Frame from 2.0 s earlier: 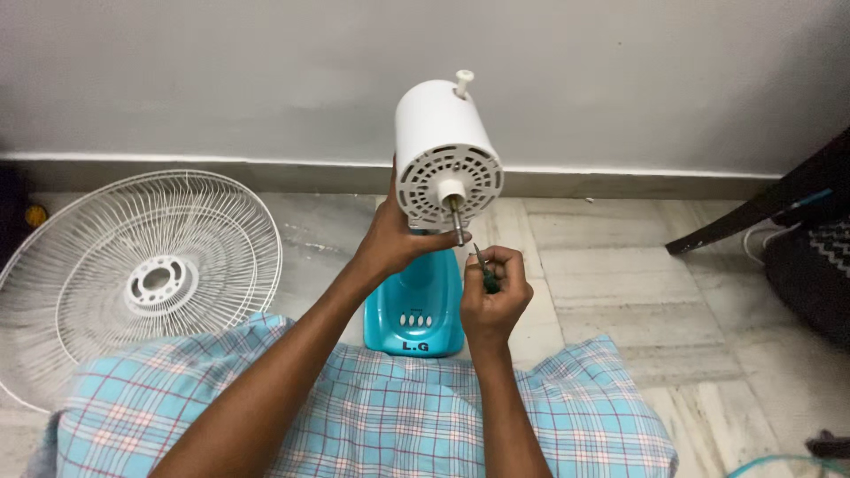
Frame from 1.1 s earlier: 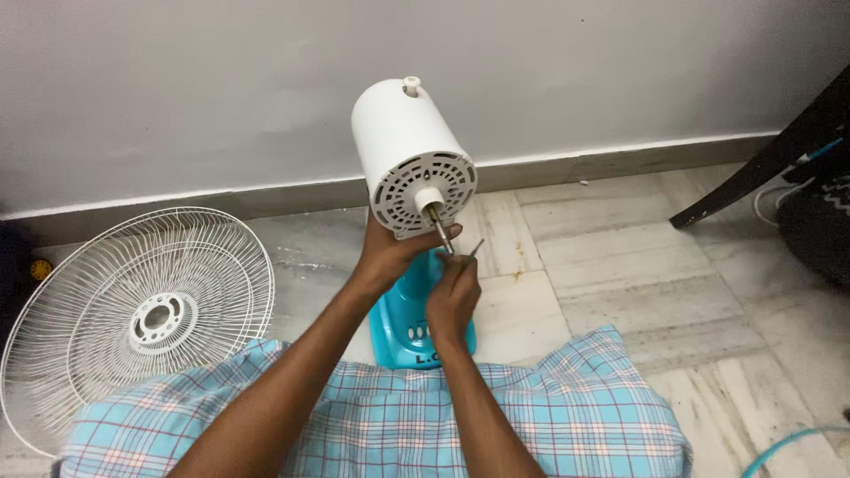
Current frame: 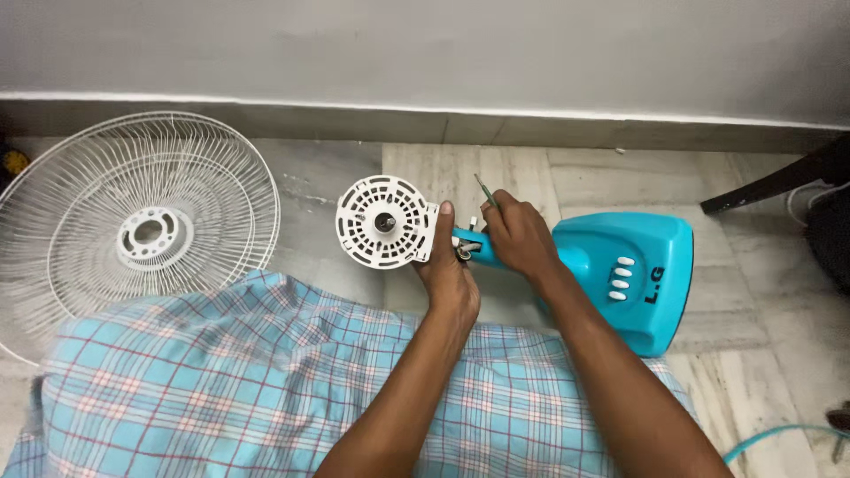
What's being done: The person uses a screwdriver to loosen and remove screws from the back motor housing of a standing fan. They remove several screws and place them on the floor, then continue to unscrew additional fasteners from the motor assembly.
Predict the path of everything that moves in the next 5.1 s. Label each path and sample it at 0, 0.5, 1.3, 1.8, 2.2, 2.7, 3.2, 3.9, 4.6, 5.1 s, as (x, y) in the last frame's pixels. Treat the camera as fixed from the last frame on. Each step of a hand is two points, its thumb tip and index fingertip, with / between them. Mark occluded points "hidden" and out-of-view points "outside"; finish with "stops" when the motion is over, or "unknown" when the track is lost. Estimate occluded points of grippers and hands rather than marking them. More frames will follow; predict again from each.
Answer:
teal table fan with white motor housing: (494, 248) (494, 261) (513, 261) (510, 261) (515, 256) (514, 250) (517, 247) (517, 246) (512, 250) (509, 252)
green-handled screwdriver: (490, 198) (483, 216) (495, 218) (506, 202) (484, 205) (458, 192) (460, 198) (461, 222) (428, 231) (431, 236)
left hand: (447, 211)/(424, 209) (447, 232)/(429, 234) (417, 274)/(387, 190) (422, 281)/(409, 191) (415, 280)/(404, 189) (414, 277)/(403, 187) (415, 282)/(408, 196) (414, 284)/(410, 193) (411, 286)/(410, 199) (410, 290)/(410, 204)
right hand: (486, 206)/(490, 217) (478, 223)/(489, 234) (493, 226)/(500, 233) (495, 206)/(497, 218) (473, 209)/(479, 217) (449, 196)/(460, 207) (447, 200)/(453, 206) (442, 229)/(449, 220) (428, 245)/(428, 234) (419, 246)/(422, 239)

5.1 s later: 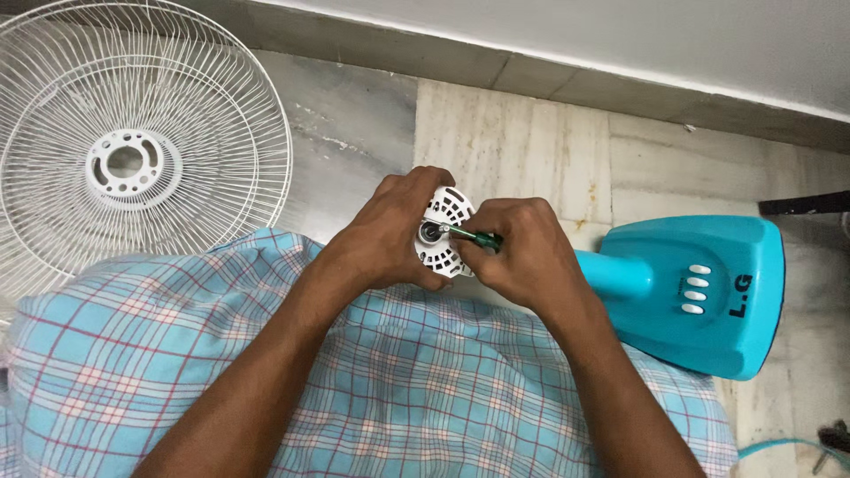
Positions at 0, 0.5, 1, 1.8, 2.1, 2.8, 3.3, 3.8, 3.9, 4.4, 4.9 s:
green-handled screwdriver: (474, 236) (476, 243) (477, 235) (473, 222) (475, 222) (484, 207) (523, 241) (498, 237) (498, 236) (493, 235) (520, 228)
right hand: (459, 247)/(462, 237) (461, 249)/(464, 237) (459, 245)/(466, 239) (453, 239)/(464, 229) (456, 237)/(463, 228) (465, 234)/(474, 230) (509, 246)/(517, 224) (479, 247)/(485, 228) (479, 246)/(484, 228) (473, 240)/(485, 229) (487, 217)/(481, 211)

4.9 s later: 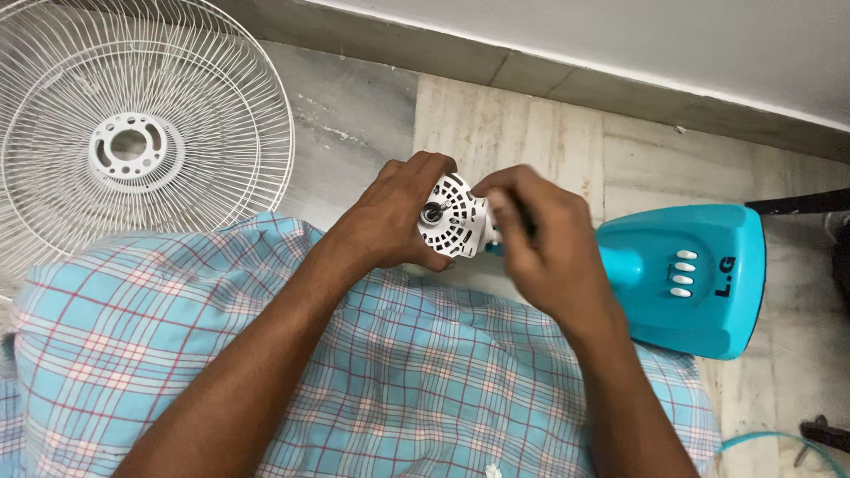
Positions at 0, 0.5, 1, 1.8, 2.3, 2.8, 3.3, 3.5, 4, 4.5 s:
green-handled screwdriver: (521, 215) hidden hidden (503, 217) (494, 225) (483, 225) (507, 225) (518, 225) (545, 224) (547, 193)
right hand: (489, 203)/(483, 199) (455, 223)/(465, 220) (454, 223)/(467, 221) (468, 217)/(467, 205) (463, 225)/(460, 213) (463, 224)/(458, 215) (454, 222)/(462, 217) (452, 226)/(470, 220) (524, 187)/(505, 179) (546, 181)/(529, 177)

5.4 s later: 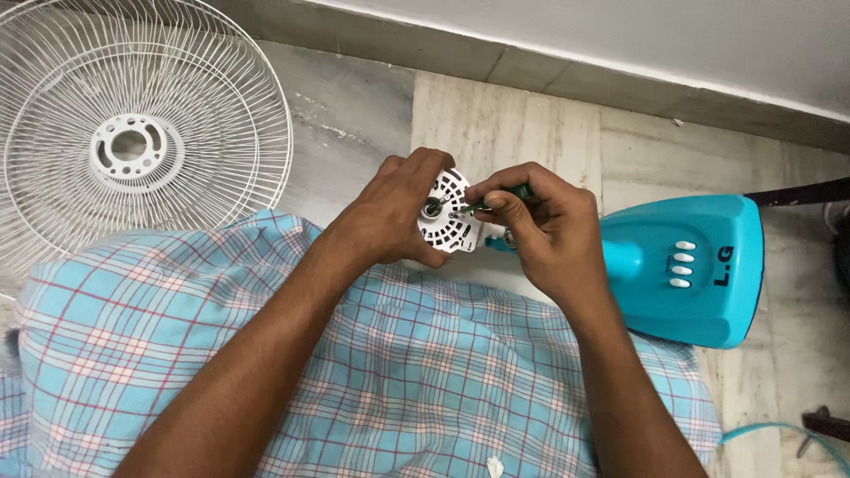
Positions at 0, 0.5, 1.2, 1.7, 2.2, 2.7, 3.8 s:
green-handled screwdriver: (509, 198) (501, 195) (477, 205) (468, 193) (482, 185) (456, 192) (443, 212)
right hand: (490, 194)/(481, 191) (474, 197)/(472, 189) (484, 214)/(465, 200) (452, 208)/(459, 191) (457, 197)/(465, 183) (453, 202)/(452, 189) (415, 219)/(456, 216)

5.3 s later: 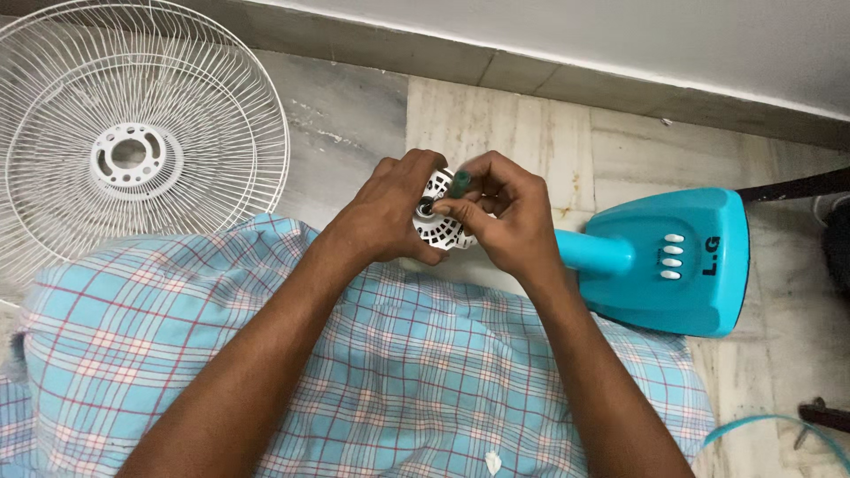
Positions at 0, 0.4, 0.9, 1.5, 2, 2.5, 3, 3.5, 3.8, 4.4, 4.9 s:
teal table fan with white motor housing: (549, 246) (549, 247) (550, 246) (549, 247) (549, 244) (548, 245) (549, 244) (548, 239) (543, 236) (547, 220) (547, 220)
green-handled screwdriver: (458, 186) (458, 187) (466, 175) (469, 179) (464, 188) (476, 206) (468, 203) (553, 190) (573, 186) (706, 258) outside
left hand: (436, 266)/(441, 168) (435, 266)/(442, 168) (432, 265)/(439, 167) (433, 265)/(441, 168) (433, 264)/(441, 169) (436, 265)/(442, 169) (435, 263)/(445, 172) (442, 261)/(443, 154) (462, 246)/(435, 141) (693, 265)/(704, 235) outside
right hand: (440, 202)/(457, 190) (437, 209)/(465, 206) (451, 197)/(446, 179) (462, 195)/(452, 189) (454, 202)/(455, 190) (454, 197)/(466, 204) (432, 177)/(468, 211) (542, 159)/(522, 178) (565, 155)/(533, 155) (699, 258)/(673, 235) outside

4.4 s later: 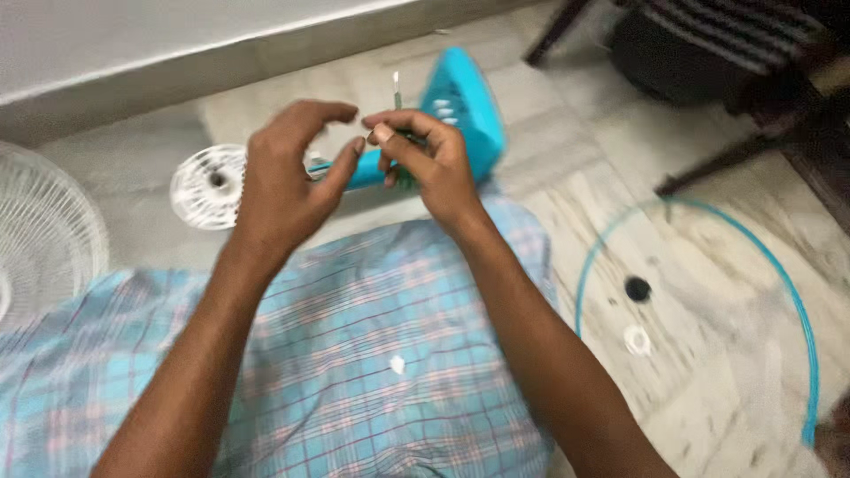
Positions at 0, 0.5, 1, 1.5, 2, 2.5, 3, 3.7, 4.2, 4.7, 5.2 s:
teal table fan with white motor housing: (348, 170) (348, 170) (348, 170) (348, 170) (348, 170) (348, 170) (348, 170) (348, 170) (361, 176) stops
green-handled screwdriver: (400, 133) (688, 245) (661, 282) (639, 284) (657, 285) (621, 201) (348, 199) (251, 182) hidden hidden hidden
small metal screw: hidden hidden hidden (619, 290) (636, 273) (597, 202) (308, 209) (215, 197) (199, 209) hidden hidden
left hand: (357, 142)/(350, 113) (679, 239)/(677, 216) (612, 290)/(614, 267) (607, 293)/(611, 273) (625, 270)/(623, 250) (600, 194)/(589, 203) (300, 191)/(310, 204) (211, 241)/(154, 152) (221, 246)/(173, 158) stops
right hand: (385, 135)/(371, 127) (671, 227)/(663, 225) (649, 292)/(647, 282) (627, 296)/(630, 295) (643, 278)/(642, 279) (599, 197)/(597, 197) (308, 216)/(319, 206) (222, 199)/(231, 192) (209, 216)/(214, 205) (207, 217)/(222, 204) (207, 214)/(215, 205)

